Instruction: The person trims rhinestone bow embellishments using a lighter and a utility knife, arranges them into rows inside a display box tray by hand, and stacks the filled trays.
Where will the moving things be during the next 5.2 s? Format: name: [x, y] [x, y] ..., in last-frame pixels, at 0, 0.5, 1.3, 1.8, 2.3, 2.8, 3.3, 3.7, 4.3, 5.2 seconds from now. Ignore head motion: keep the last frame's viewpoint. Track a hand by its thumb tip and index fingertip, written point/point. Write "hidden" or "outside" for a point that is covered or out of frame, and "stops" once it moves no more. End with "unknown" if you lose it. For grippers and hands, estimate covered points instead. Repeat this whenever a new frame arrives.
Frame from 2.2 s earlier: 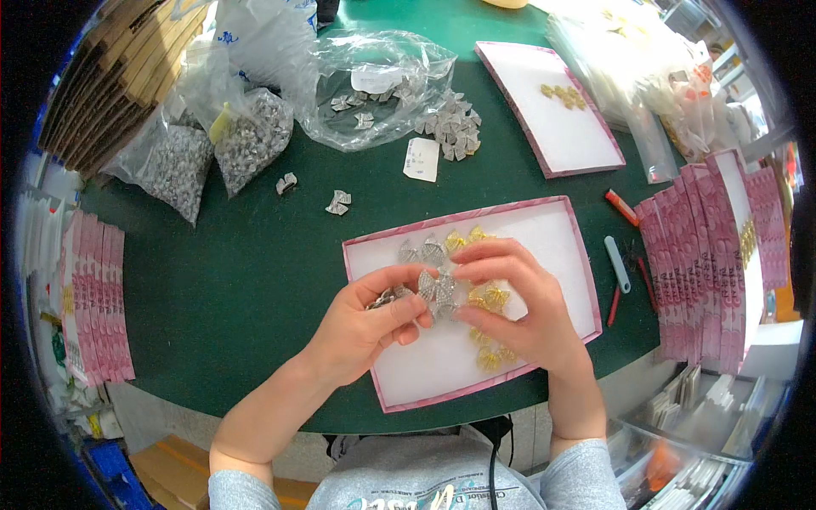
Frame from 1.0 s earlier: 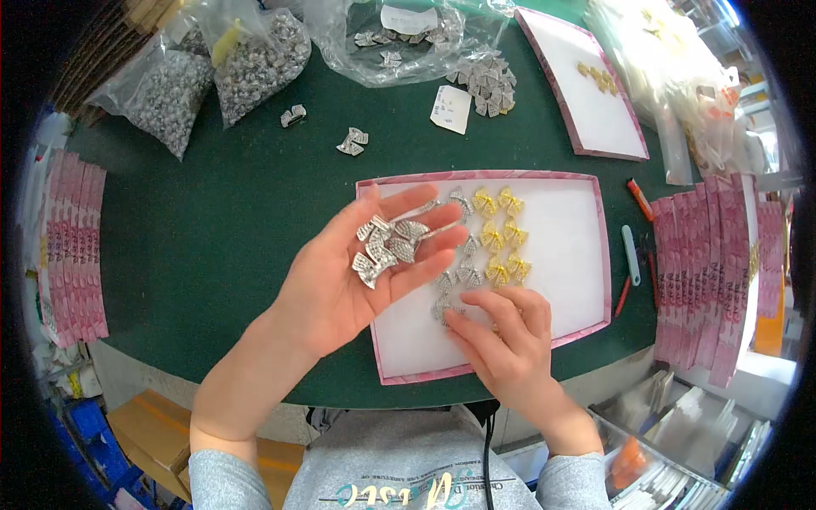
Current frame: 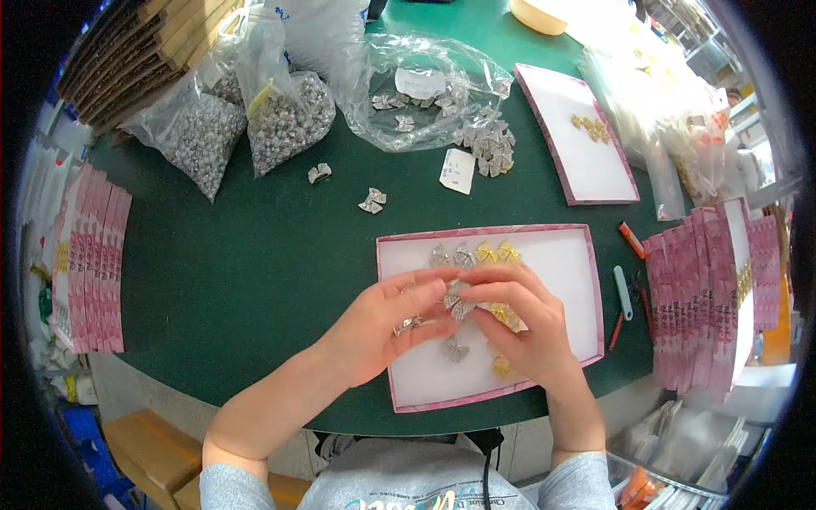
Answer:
silver rhinestone bow: [458, 300] [462, 297] [467, 297] [466, 298] [465, 298] [466, 298] [476, 332] [485, 358] [475, 338] [479, 340]
silver rhinestone bow: [408, 325] [406, 302] [409, 304] [409, 304] [410, 304] [410, 302] [424, 320] [367, 312] hidden hidden
left hand: [434, 284]/[453, 274] [452, 312]/[459, 277] [454, 320]/[461, 272] [453, 320]/[461, 274] [455, 323]/[462, 276] [453, 317]/[460, 287] [464, 336]/[472, 314] [411, 309]/[427, 314] [460, 365]/[478, 345] [461, 367]/[475, 348]
right hand: [477, 314]/[473, 290] [486, 295]/[473, 285] [496, 287]/[474, 282] [495, 286]/[475, 285] [495, 287]/[473, 283] [499, 287]/[480, 279] [494, 349]/[499, 336] [500, 374]/[501, 362] [494, 375]/[492, 355] [509, 352]/[516, 335]

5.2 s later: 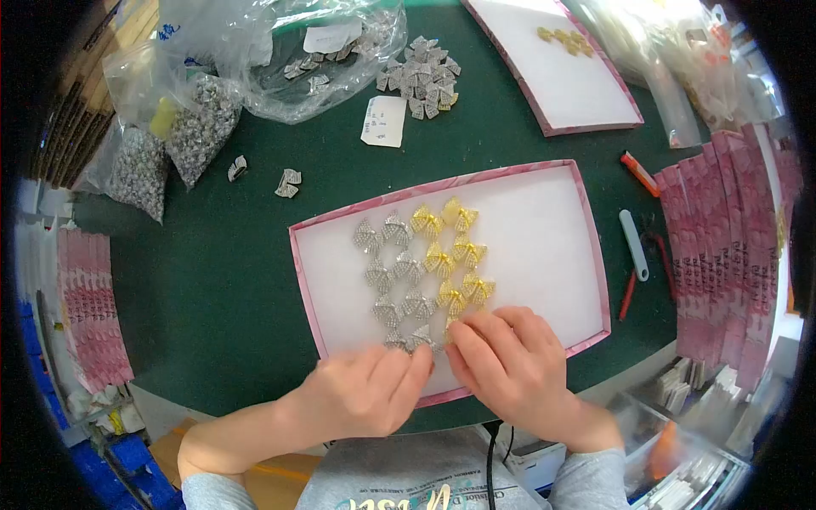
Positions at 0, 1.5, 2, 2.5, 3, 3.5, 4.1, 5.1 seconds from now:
silver rhinestone bow: hidden hidden hidden [301, 368] [329, 334] [326, 325] [327, 328] [335, 330]
left hand: [403, 370]/[414, 348] [402, 370]/[424, 344] [411, 369]/[406, 329] [315, 316]/[358, 313] [279, 265]/[367, 253] [365, 332]/[373, 304] [377, 341]/[379, 282] [386, 343]/[388, 291]
right hand: [469, 345]/[468, 328] [478, 352]/[470, 326] [471, 351]/[466, 328] [444, 376]/[443, 346] [353, 360]/[342, 336] [400, 334]/[400, 317] [413, 326]/[408, 310] [417, 313]/[417, 302]

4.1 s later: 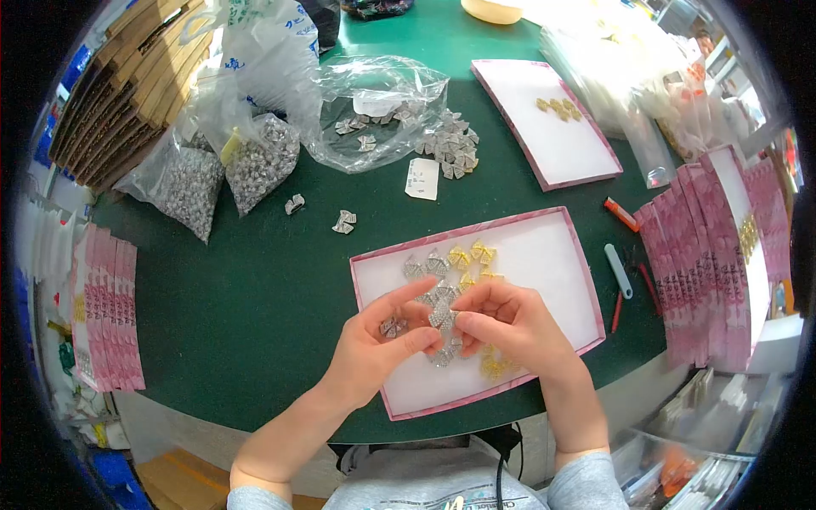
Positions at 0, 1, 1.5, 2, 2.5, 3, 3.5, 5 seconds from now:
silver rhinestone bow: [441, 315] [444, 315] [446, 315] [445, 316] [443, 311] [440, 310] [441, 312] [472, 177]
silver rhinestone bow: [393, 326] [398, 329] [398, 328] [397, 330] [395, 328] [392, 327] [393, 326] [283, 264]
left hand: [434, 333]/[433, 292] [439, 336]/[439, 299] [438, 336]/[439, 297] [437, 336]/[438, 290] [434, 335]/[435, 293] [434, 332]/[434, 293] [434, 335]/[432, 293] [270, 257]/[283, 236]
right hand: [462, 320]/[454, 312] [465, 309]/[462, 304] [465, 308]/[462, 303] [465, 309]/[459, 303] [481, 291]/[463, 295] [489, 292]/[475, 285] [465, 314]/[457, 301] [337, 224]/[344, 213]

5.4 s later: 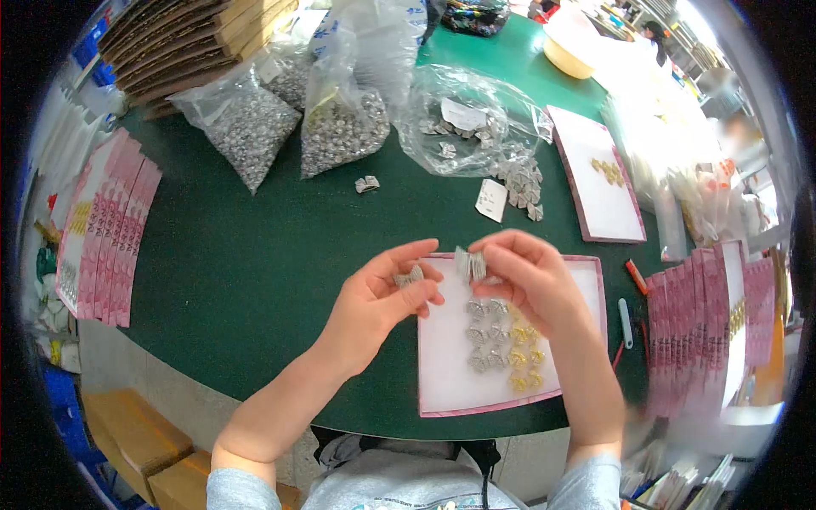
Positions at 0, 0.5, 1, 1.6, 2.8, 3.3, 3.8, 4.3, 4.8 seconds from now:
silver rhinestone bow: [469, 264] [484, 317] [481, 315] [480, 312] [481, 310] [478, 309] [481, 309] [481, 309] [492, 303]
silver rhinestone bow: [408, 277] [442, 318] [441, 316] [439, 313] [438, 312] [438, 311] [439, 311] [439, 310] [412, 255]
left hand: [429, 288]/[433, 247] [464, 335]/[475, 303] [464, 331]/[472, 302] [457, 327]/[468, 300] [457, 324]/[467, 297] [457, 323]/[468, 296] [459, 322]/[470, 296] [459, 319]/[470, 293] [404, 257]/[412, 232]
right hand: [491, 251]/[475, 253] [508, 306]/[491, 305] [501, 306]/[490, 304] [513, 298]/[483, 299] [514, 299]/[484, 298] unknown

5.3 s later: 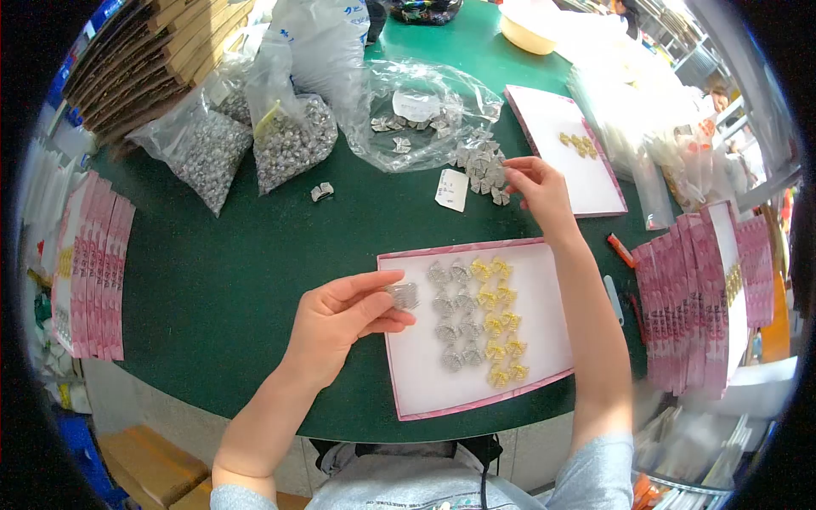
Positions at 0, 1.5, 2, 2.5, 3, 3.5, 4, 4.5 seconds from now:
silver rhinestone bow: [403, 296] [436, 315] [435, 316] [433, 317] [434, 318] [430, 311] [426, 316] [430, 323]
left hand: [386, 298]/[397, 280] [418, 331]/[426, 295] [422, 337]/[426, 293] [425, 340]/[428, 298] [426, 336]/[428, 298] [422, 332]/[424, 294] [422, 335]/[424, 295] [423, 346]/[431, 304]
right hand: [511, 171]/[506, 168] [459, 306]/[448, 301] [458, 307]/[447, 303] [463, 301]/[444, 306] [479, 282]/[445, 306] [461, 309]/[455, 290] [448, 334]/[447, 315] [447, 344]/[452, 329]

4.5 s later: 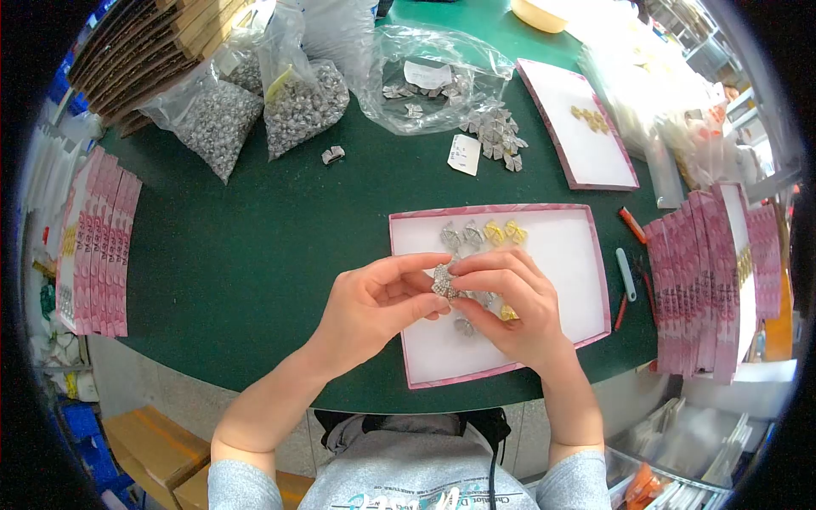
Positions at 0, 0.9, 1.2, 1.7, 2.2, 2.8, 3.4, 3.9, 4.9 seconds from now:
silver rhinestone bow: [444, 282] [484, 367] [471, 358] [465, 344] [463, 345] [466, 348] [474, 346] [482, 342] [482, 342]
silver rhinestone bow: [333, 154] [337, 156] [329, 164] [388, 209] [414, 252] [419, 256] [431, 263] [458, 275] [477, 283]
left hand: [436, 303]/[445, 259] [336, 165]/[333, 145] [337, 174]/[324, 158] [395, 203]/[399, 193] [415, 246]/[417, 235] [412, 248]/[415, 239] [418, 257]/[425, 245] [443, 270]/[449, 258] [458, 291]/[468, 266]
right hand: [462, 302]/[467, 283] [497, 376]/[500, 361] [486, 370]/[489, 355] [486, 364]/[486, 345] [480, 377]/[483, 347] [494, 378]/[497, 365] [483, 393]/[490, 354] [513, 342]/[518, 314] [497, 282]/[491, 275]

